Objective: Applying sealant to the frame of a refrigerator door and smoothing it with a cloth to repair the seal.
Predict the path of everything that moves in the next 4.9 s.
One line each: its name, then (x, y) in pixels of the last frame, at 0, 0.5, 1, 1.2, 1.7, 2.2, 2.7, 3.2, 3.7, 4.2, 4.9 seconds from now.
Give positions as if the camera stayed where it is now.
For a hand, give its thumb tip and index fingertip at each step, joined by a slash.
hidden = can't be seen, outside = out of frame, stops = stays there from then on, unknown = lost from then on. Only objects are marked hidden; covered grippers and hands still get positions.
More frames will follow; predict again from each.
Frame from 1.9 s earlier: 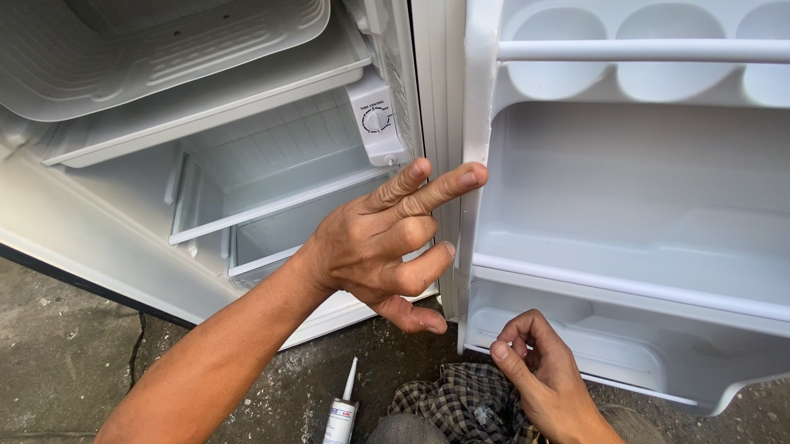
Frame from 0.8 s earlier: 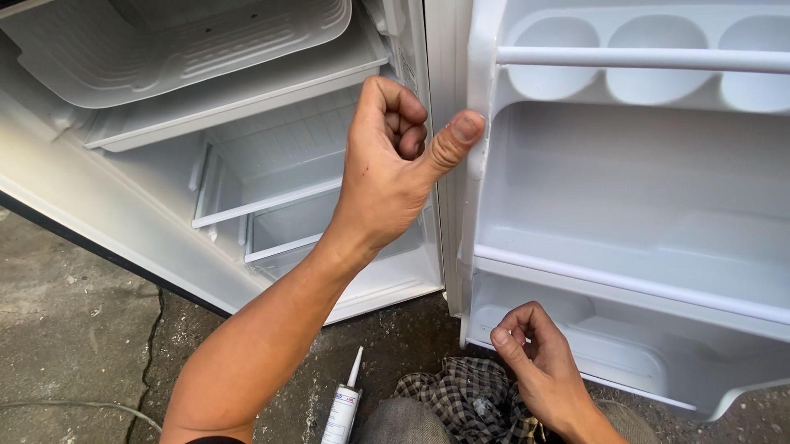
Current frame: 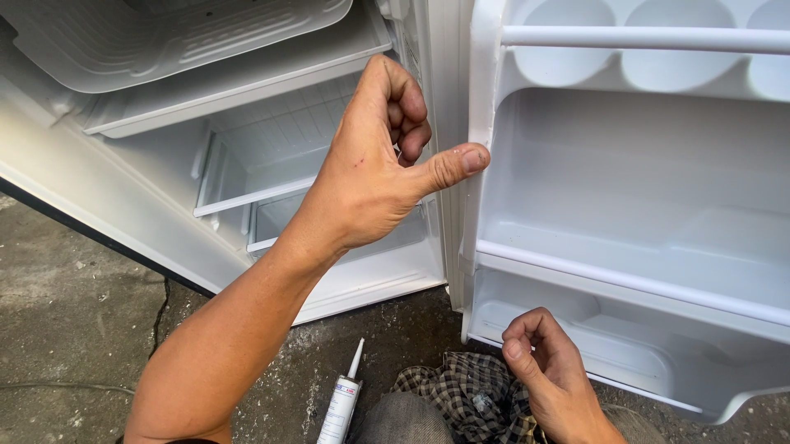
checkered cloth: (469, 395) (469, 395) (466, 378) (471, 389) (443, 388) (417, 332) hidden hidden hidden hidden hidden
left hand: (480, 163)/(418, 120) (393, 245)/(376, 218) (397, 370)/(402, 354) (444, 413)/(452, 371) (345, 325)/(345, 341) unknown
right hand: (508, 341)/(506, 345) (515, 334)/(507, 336) (517, 381)/(515, 335) (508, 404)/(509, 371) (461, 363)/(453, 350) outside/(501, 418) unknown

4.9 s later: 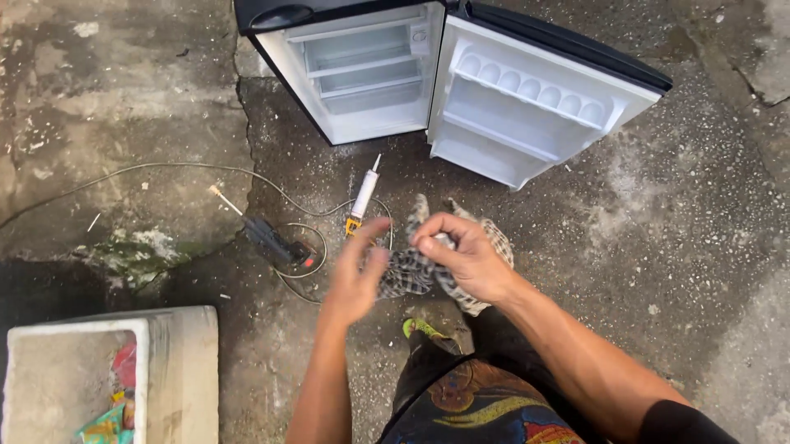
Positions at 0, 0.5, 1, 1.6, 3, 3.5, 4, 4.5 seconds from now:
checkered cloth: (447, 259) (407, 124) (361, 103) (376, 115) (396, 107) (402, 101) stops
left hand: (380, 248)/(380, 228) (380, 138)/(382, 149) (383, 115)/(385, 120) (375, 111)/(380, 106) (411, 72)/(404, 73) (414, 74)/(407, 76) stops
right hand: (418, 245)/(415, 245) (408, 145)/(411, 138) (390, 112)/(390, 119) (388, 109)/(392, 110) (404, 137)/(408, 135) stops

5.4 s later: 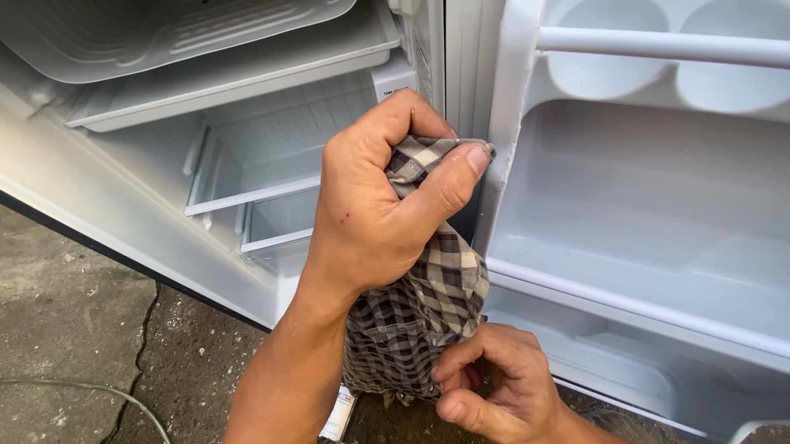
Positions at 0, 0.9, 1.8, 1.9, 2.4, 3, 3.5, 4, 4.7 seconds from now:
checkered cloth: (417, 296) (426, 311) (408, 325) (410, 324) (417, 331) (376, 381) (402, 392) (419, 404) (431, 413)
left hand: (476, 162)/(453, 170) (497, 194)/(469, 197) (478, 187)/(458, 190) (493, 187)/(471, 190) (493, 232)/(474, 217) (397, 263)/(405, 264) (423, 273)/(425, 277) (356, 333)/(362, 335) outside
right hand: (440, 403)/(445, 383) (436, 420)/(442, 394) (452, 362)/(455, 364) (452, 363)/(456, 364) (450, 371)/(450, 374) (421, 360)/(440, 268) (437, 354)/(432, 342) unknown

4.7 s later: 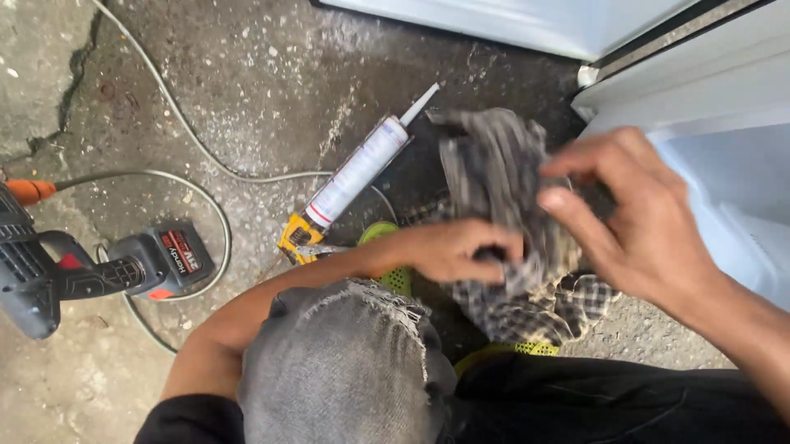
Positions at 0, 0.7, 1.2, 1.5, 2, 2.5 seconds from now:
checkered cloth: (512, 228) (480, 244) stops
caulking gun with white sealant tube: (357, 173) (361, 175) (352, 179) (352, 170) (355, 159) (355, 149)
left hand: (498, 272)/(505, 265) (333, 256)/(304, 271) (347, 249)/(310, 281) (338, 244)/(303, 268) (332, 246)/(307, 259) (335, 248)/(311, 257)
right hand: (542, 198)/(554, 183) (605, 57)/(484, 94) (450, 105)/(450, 106) (519, 49)/(463, 75) (495, 61)/(450, 77) (486, 57)/(446, 79)

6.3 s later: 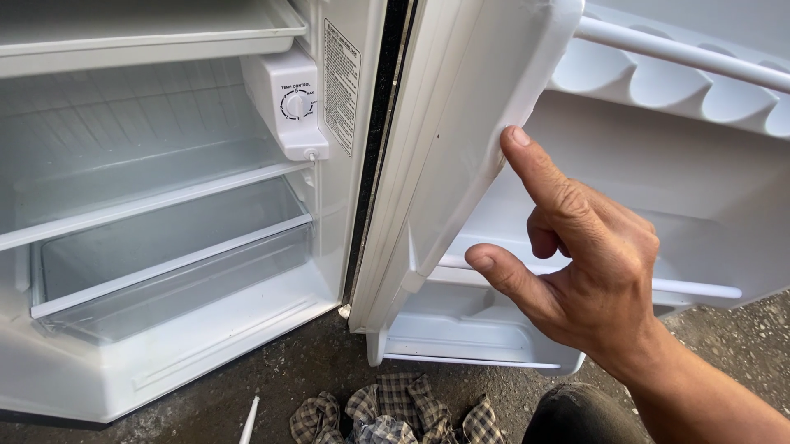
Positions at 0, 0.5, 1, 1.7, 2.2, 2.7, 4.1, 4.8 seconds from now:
right hand: (469, 247)/(515, 152) (465, 272)/(494, 188) (439, 435)/(408, 394) (412, 404)/(388, 371) (407, 381)/(387, 361) (405, 379)/(388, 363) (395, 388)/(403, 388) (398, 383)/(386, 376)

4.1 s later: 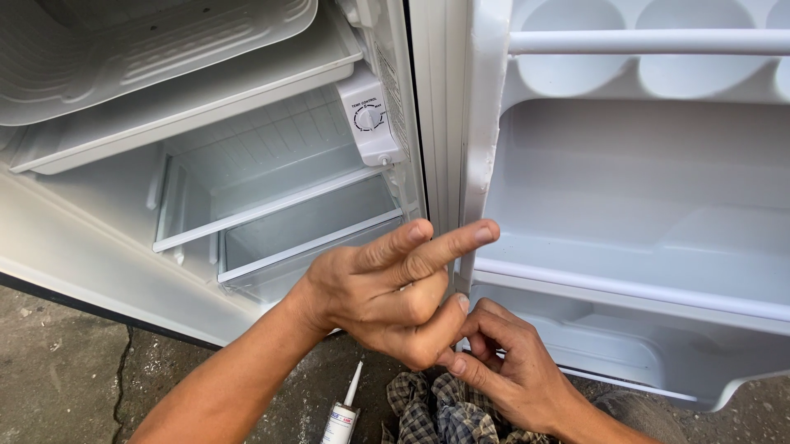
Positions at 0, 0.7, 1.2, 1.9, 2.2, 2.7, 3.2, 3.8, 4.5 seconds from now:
left hand: (479, 308)/(454, 310) (483, 301)/(455, 271) (468, 360)/(448, 324) (467, 175)/(435, 180) (468, 172)/(431, 184) (478, 206)/(421, 181) (461, 355)/(393, 340) (498, 321)/(430, 296) (484, 322)/(420, 302)
right hand: (446, 357)/(459, 361) (448, 353)/(445, 346) (444, 357)/(453, 351) (444, 354)/(440, 345) (446, 365)/(440, 353) (449, 363)/(442, 354) (442, 362)/(442, 365) (451, 361)/(449, 360) (452, 360)/(456, 364)

